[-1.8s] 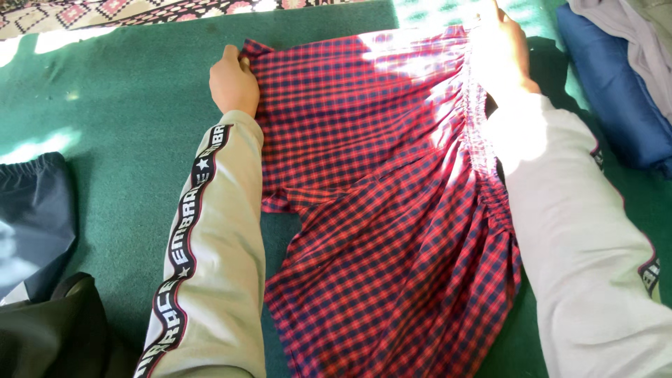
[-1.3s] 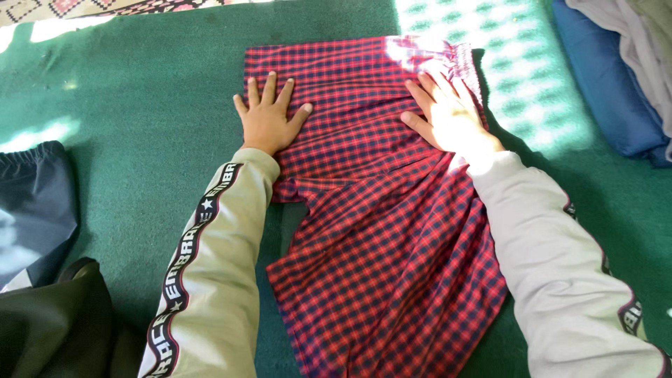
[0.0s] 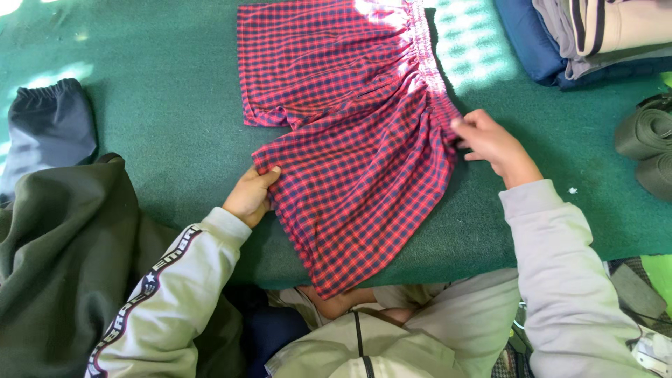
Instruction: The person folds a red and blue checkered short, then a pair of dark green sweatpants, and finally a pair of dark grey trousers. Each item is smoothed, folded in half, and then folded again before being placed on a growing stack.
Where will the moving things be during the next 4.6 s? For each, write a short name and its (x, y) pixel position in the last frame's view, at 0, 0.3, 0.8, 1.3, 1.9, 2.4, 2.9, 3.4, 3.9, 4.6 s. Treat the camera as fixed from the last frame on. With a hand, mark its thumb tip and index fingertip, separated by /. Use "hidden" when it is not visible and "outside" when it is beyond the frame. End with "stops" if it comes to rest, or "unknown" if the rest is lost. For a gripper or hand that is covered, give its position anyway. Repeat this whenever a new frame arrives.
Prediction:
red and blue checkered shorts: (352, 131) (357, 127) (355, 124) (352, 115) (325, 56) (325, 70) (324, 58) (312, 35) outside outside
left hand: (277, 170)/(283, 161) (277, 175)/(267, 161) (342, 266)/(326, 211) (287, 194)/(292, 182) outside (248, 63)/(230, 60) (267, 35)/(248, 9) outside outside outside
right hand: (453, 122)/(458, 127) (464, 123)/(475, 116) (493, 146)/(475, 115) (479, 107)/(477, 95) outside (398, 20)/(404, 13) (389, 17)/(392, 3) outside outside outside

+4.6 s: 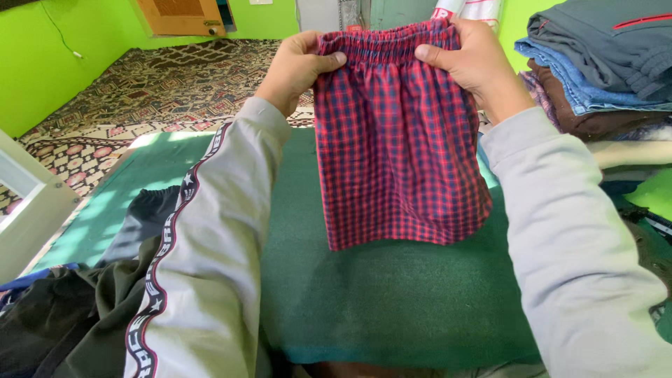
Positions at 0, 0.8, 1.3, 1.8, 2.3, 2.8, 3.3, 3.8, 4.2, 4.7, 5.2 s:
red and blue checkered shorts: (399, 142) (396, 176) (371, 237) (367, 225) (371, 226) (372, 229) stops
left hand: (344, 58)/(345, 49) (327, 55)/(330, 50) (333, 173)/(314, 160) (305, 253)/(300, 224) (311, 293)/(309, 272) (304, 297)/(309, 281) (377, 211)/(369, 192) (361, 203)/(352, 187) (368, 206)/(362, 187) (350, 317)/(348, 274) (323, 297)/(330, 286)
right hand: (422, 51)/(424, 34) (433, 45)/(428, 23) (396, 158)/(415, 133) (431, 247)/(425, 226) (411, 306)/(407, 281) (410, 315)/(410, 294) (373, 223)/(383, 200) (409, 214)/(419, 191) (371, 209)/(377, 191) (389, 306)/(384, 265) (408, 308)/(398, 288)

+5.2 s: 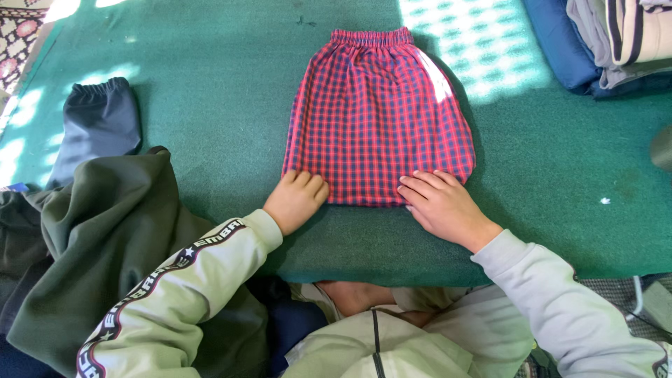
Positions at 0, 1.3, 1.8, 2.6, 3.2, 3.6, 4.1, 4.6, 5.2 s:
left hand: (316, 200)/(324, 188) (290, 172)/(292, 163) (260, 130)/(257, 123) (284, 124)/(296, 130) (308, 198)/(302, 165) (301, 191)/(299, 176) (305, 173)/(299, 175) (304, 181)/(288, 171) (315, 184)/(296, 185)
right hand: (410, 209)/(400, 189) (431, 188)/(426, 173) (480, 146)/(473, 140) (461, 130)/(456, 119) (429, 185)/(432, 170) (449, 172)/(454, 156) (459, 170)/(472, 164) (448, 183)/(468, 161) (438, 183)/(463, 159)

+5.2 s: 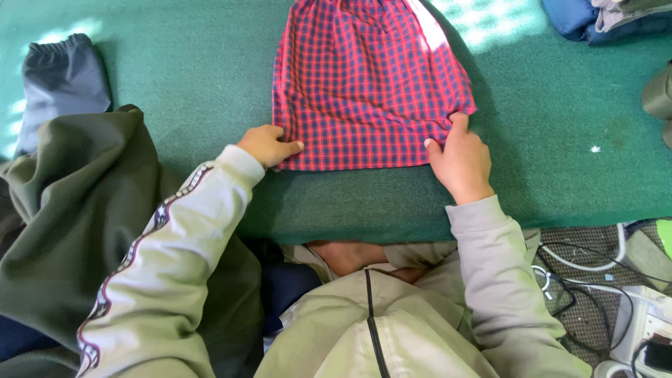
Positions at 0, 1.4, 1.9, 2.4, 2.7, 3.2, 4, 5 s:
red and blue checkered shorts: (370, 86) outside outside outside (349, 87) (347, 70) (343, 54) (356, 62)
left hand: (300, 148)/(281, 150) outside outside outside (255, 153)/(271, 151) (247, 118)/(258, 92) (304, 45)/(268, 17) (298, 62)/(269, 46)

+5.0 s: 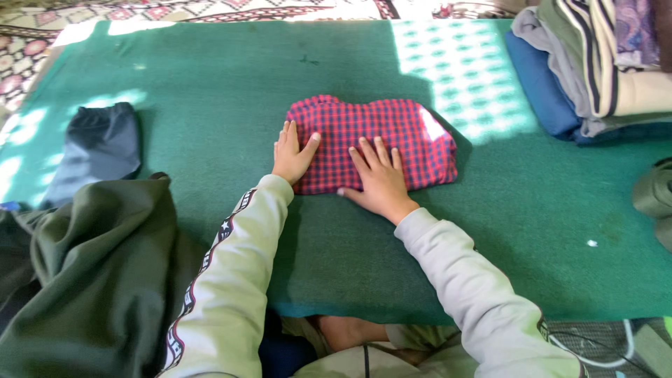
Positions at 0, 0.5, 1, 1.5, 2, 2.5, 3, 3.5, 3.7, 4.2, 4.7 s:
red and blue checkered shorts: (370, 142) (370, 136) (341, 92) (399, 157) (406, 166) (364, 132) (350, 140) (355, 153) (360, 157) (354, 176) (485, 140)
left hand: (317, 137)/(291, 120) (312, 148)/(294, 152) (324, 56)/(329, 48) (486, 177)/(481, 159) (424, 190)/(419, 151) (338, 110)/(370, 116) (315, 151)/(305, 148) (367, 149)/(363, 119) (366, 146)/(357, 118) (357, 144)/(337, 144) (425, 135)/(435, 138)
right hand: (341, 192)/(351, 149) (332, 188)/(333, 159) (380, 98)/(378, 80) (502, 134)/(465, 137) (466, 161)/(467, 140) (352, 127)/(364, 98) (334, 193)/(342, 161) (360, 174)/(367, 153) (358, 173)/(368, 146) (367, 169)/(374, 157) (521, 136)/(496, 113)

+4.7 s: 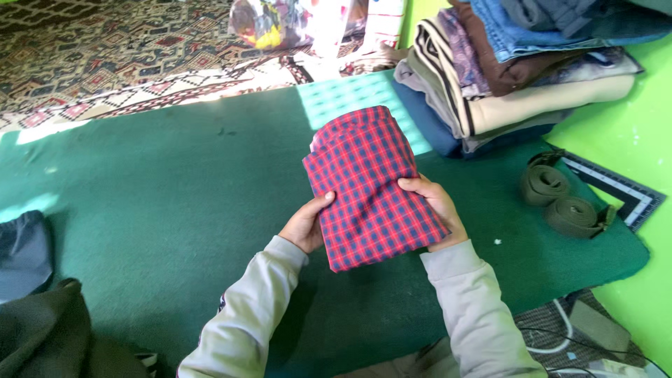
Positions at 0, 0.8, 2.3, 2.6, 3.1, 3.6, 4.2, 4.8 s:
red and blue checkered shorts: (373, 189) outside outside outside outside hidden hidden hidden
dark green sweatpants: (47, 336) (47, 336) (47, 336) (47, 336) (47, 336) (47, 336) outside outside
left hand: (332, 191)/(346, 190) outside outside (509, 58)/(489, 3) (340, 175)/(309, 111) (101, 266)/(4, 217) outside outside
right hand: (399, 181)/(382, 164) (576, 20)/outside outside (539, 73)/(571, 34) (350, 174)/(372, 134) (108, 259)/(147, 183) outside outside

